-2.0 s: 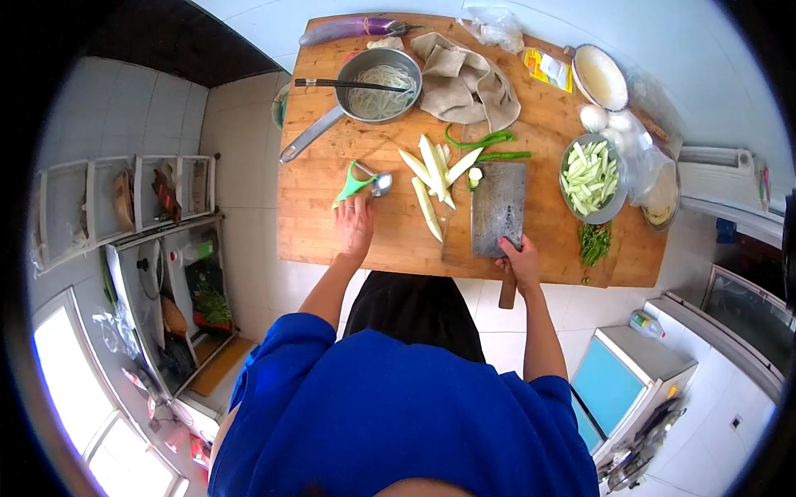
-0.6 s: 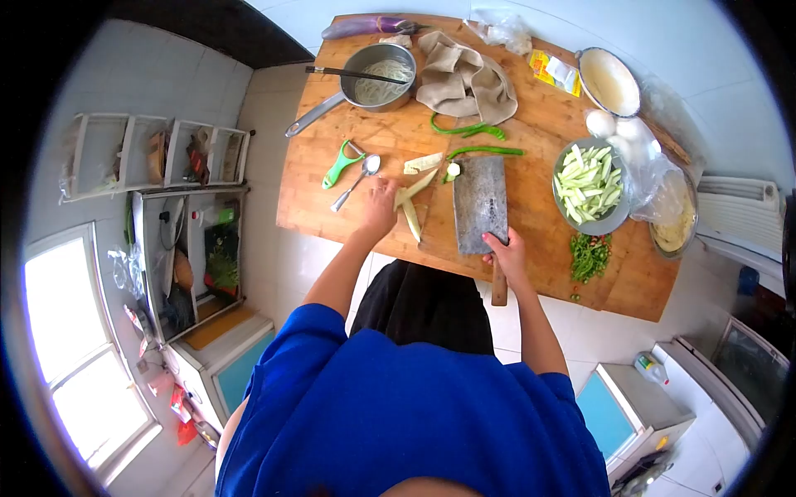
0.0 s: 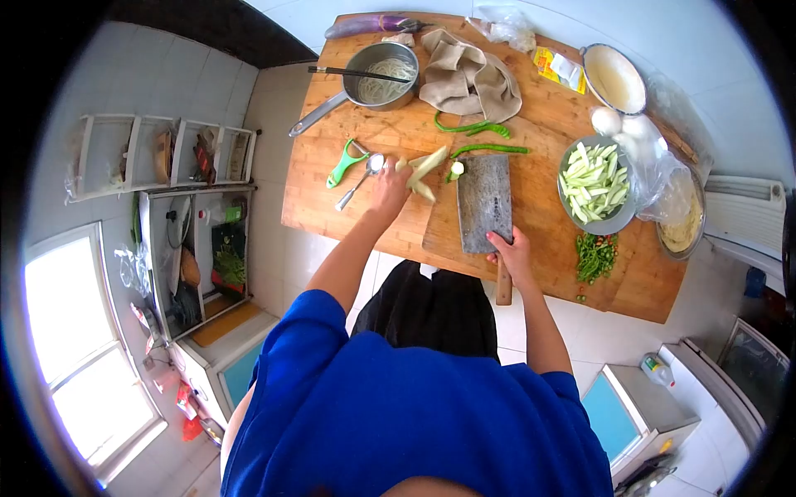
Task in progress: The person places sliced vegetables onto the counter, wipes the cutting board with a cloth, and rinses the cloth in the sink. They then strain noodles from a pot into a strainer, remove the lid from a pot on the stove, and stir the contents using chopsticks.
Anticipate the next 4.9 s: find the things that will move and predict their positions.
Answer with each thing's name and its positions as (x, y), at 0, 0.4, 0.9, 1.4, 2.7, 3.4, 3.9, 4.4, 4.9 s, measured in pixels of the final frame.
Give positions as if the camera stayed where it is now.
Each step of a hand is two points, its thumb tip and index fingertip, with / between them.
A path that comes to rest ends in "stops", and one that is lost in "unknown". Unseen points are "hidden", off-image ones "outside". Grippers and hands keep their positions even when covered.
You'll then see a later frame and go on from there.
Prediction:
cleaver with wooden handle: (485, 212) (486, 212) (478, 210) (359, 213) (437, 313) (494, 252) (490, 227) (500, 211) (500, 211)
bunch of pale vegetable scraps: (420, 171) (439, 153) (443, 166) (329, 181) (280, 103) hidden hidden hidden hidden
bunch of long green chili peppers: (480, 134) (480, 134) (480, 134) (480, 134) (480, 134) (480, 134) (480, 134) (509, 116) (505, 69)
left hand: (406, 189)/(411, 172) (423, 171)/(428, 148) (448, 182)/(438, 168) (331, 193)/(326, 176) (262, 171)/(263, 168) (440, 216)/(440, 193) (478, 140)/(480, 125) (495, 112)/(499, 106) (539, 86)/(545, 77)
right hand: (491, 232)/(494, 231) (491, 233)/(494, 232) (479, 233)/(483, 235) (361, 248)/(373, 250) (416, 329)/(425, 333) (482, 275)/(484, 270) (453, 255)/(472, 241) (465, 237)/(466, 240) (492, 277)/(493, 273)

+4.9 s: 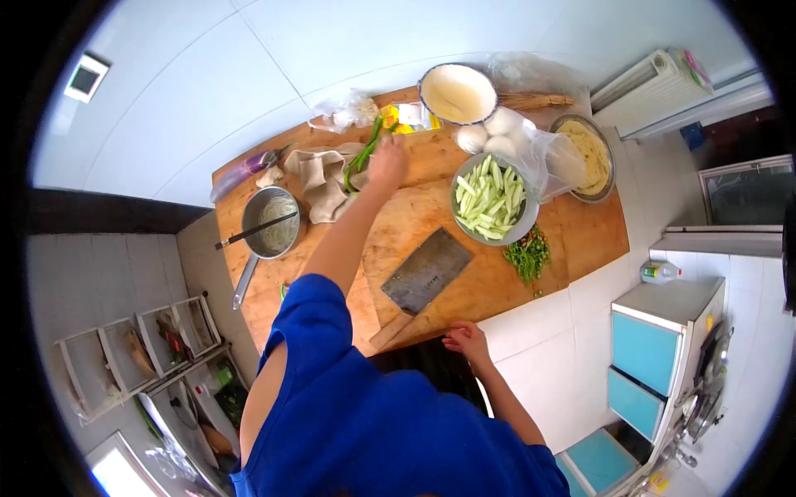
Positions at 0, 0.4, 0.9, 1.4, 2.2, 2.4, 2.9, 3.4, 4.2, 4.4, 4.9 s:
metal bowl of sliced green vegetables: (493, 198) (494, 197) (485, 260) (561, 363) (649, 396) (669, 377) (691, 356) (698, 341) (706, 330) stops
left hand: (397, 150)/(399, 138) (464, 212)/(463, 194) (440, 276)/(442, 249) (531, 366)/(533, 342) (636, 411)/(658, 398) (678, 391)/(687, 386) (709, 352)/(711, 353) (718, 326)/(718, 324) (714, 318)/(715, 314) (705, 312)/(704, 310) (647, 324)/(644, 320)
right hand: (452, 330)/(451, 325) (477, 341)/(475, 337) (512, 337)/(507, 325) (573, 396)/(577, 376) (632, 415)/(635, 406) (657, 401)/(658, 394) (679, 374)/(679, 371) (688, 354)/(686, 353) (683, 352)/(680, 350) (682, 343)/(677, 342) (678, 303)/(675, 301)

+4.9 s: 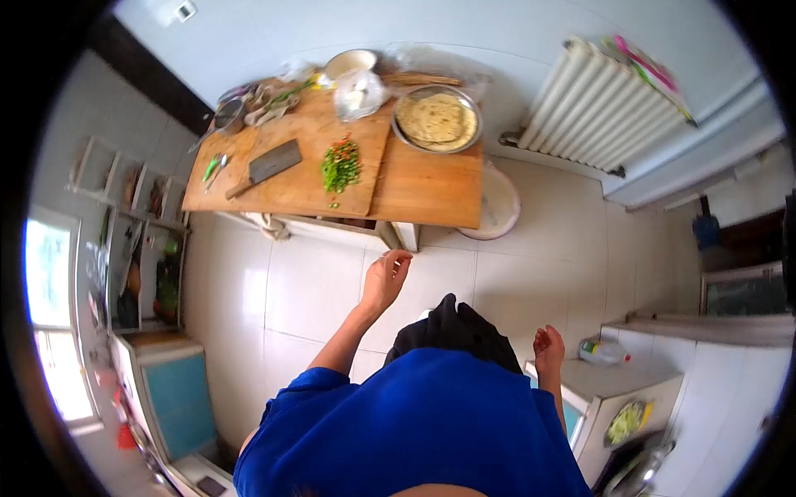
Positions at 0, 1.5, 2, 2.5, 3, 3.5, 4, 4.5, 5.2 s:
left hand: (407, 260)/(408, 257) (273, 170)/(267, 156) (243, 188)/(244, 183) (314, 152)/(321, 143) (325, 140)/(324, 134) (302, 158)/(303, 166) (277, 183)/(278, 182) (323, 164)/(325, 156) (278, 172)/(277, 160)
right hand: (551, 328)/(548, 326) (445, 236)/(447, 236) (429, 224)/(431, 225) (412, 220)/(415, 222) (437, 260)/(438, 260) (429, 240)/(430, 245) (428, 248)/(429, 253) (330, 200)/(336, 203) (343, 187)/(345, 184)

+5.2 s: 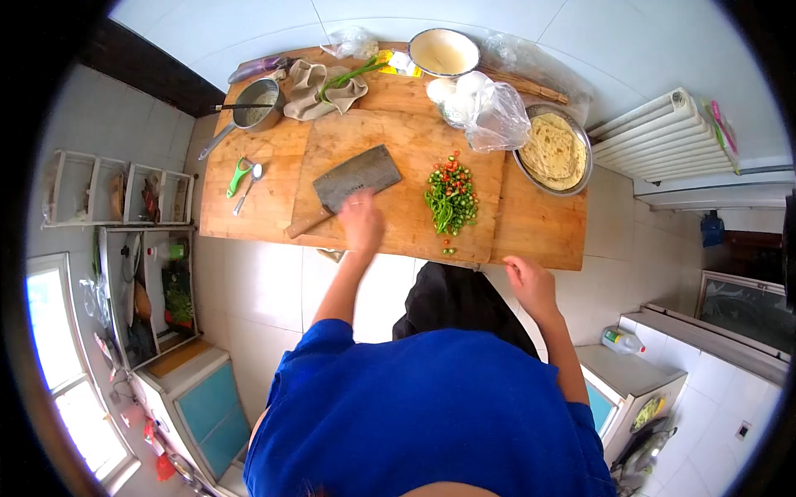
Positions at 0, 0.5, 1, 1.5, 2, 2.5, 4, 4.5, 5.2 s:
cleaver with wooden handle: (354, 178) (355, 181) (360, 189) (504, 276) (562, 425) (494, 479) (524, 488) (536, 396) (540, 311)
small gray cleaning cloth: hidden hidden hidden hidden (595, 478) (595, 478) (502, 465) (331, 362) (328, 176)
left hand: (374, 210)/(370, 192) (318, 222)/(314, 210) (336, 238)/(330, 230) (457, 306)/(458, 300) (542, 434)/(549, 428) (564, 462)/(578, 461) (512, 454)/(504, 440) (344, 361)/(327, 343) (333, 193)/(330, 168)
right hand: (509, 269)/(508, 263) (537, 294)/(538, 290) (539, 311)/(540, 305) (535, 375)/(536, 370) (549, 436)/(551, 422) (498, 481)/(497, 479) (522, 491)/(519, 493) (530, 410)/(530, 415) (539, 320)/(540, 326)

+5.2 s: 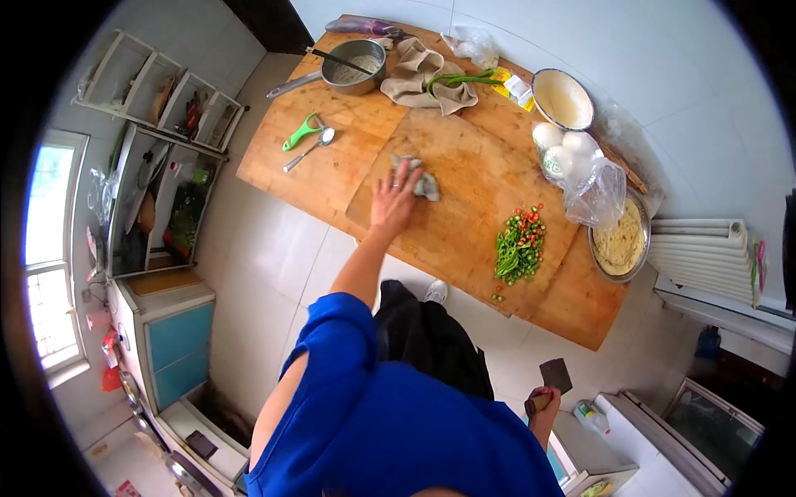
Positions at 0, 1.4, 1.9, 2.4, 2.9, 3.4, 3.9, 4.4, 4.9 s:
cleaver with wooden handle: (555, 378) (459, 404) (442, 493) outside outside outside outside outside outside
small gray cleaning cloth: (417, 179) (370, 141) (396, 336) outside outside outside outside outside outside
left hand: (409, 195)/(418, 170) (368, 157)/(386, 141) (396, 328)/(411, 319) outside outside outside outside outside outside
right hand: (551, 386)/(551, 392) (453, 415)/(446, 419) (411, 487)/(413, 485) outside outside outside outside outside outside

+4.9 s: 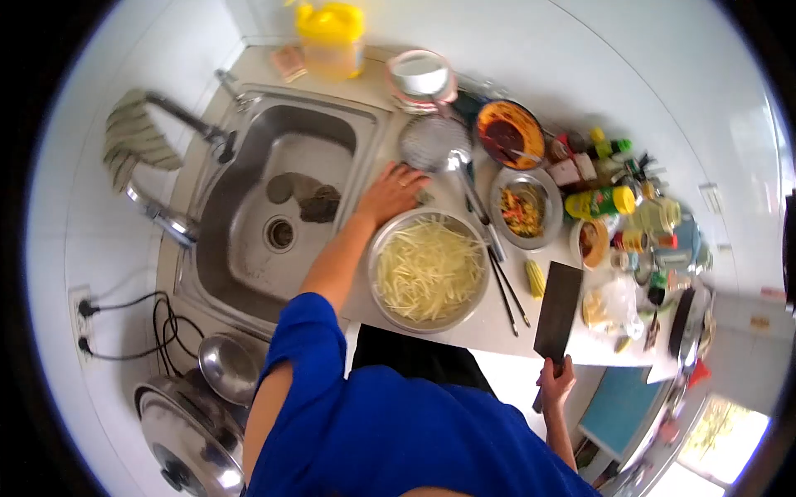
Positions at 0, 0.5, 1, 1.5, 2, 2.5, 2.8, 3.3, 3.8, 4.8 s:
cleaver with wooden handle: (558, 314) (565, 324) (569, 294) (549, 286) (549, 286) hidden hidden hidden hidden hidden
small gray cleaning cloth: (414, 191) (342, 247) (280, 221) (252, 174) (223, 250) (207, 243) (217, 248) (225, 247) (230, 256) (216, 253)
faucet lever handle: (226, 147) (226, 147) (226, 147) (219, 157) (196, 170) hidden hidden hidden hidden hidden
left hand: (414, 199)/(425, 178) (343, 235)/(337, 212) (276, 205)/(236, 188) (246, 163)/(225, 154) (189, 256)/(198, 240) (194, 246)/(208, 231) (198, 259)/(208, 244) (205, 243)/(216, 236) (198, 240)/(204, 238) (184, 266)/(195, 246)
right hand: (547, 360)/(552, 361) (552, 364)/(566, 349) (555, 332)/(572, 315) (540, 308)/(546, 290) (229, 234)/(230, 223) (201, 253)/(205, 227) (209, 219)/(210, 227) (215, 227)/(220, 227) (217, 242)/(216, 252) (225, 231)/(228, 235)

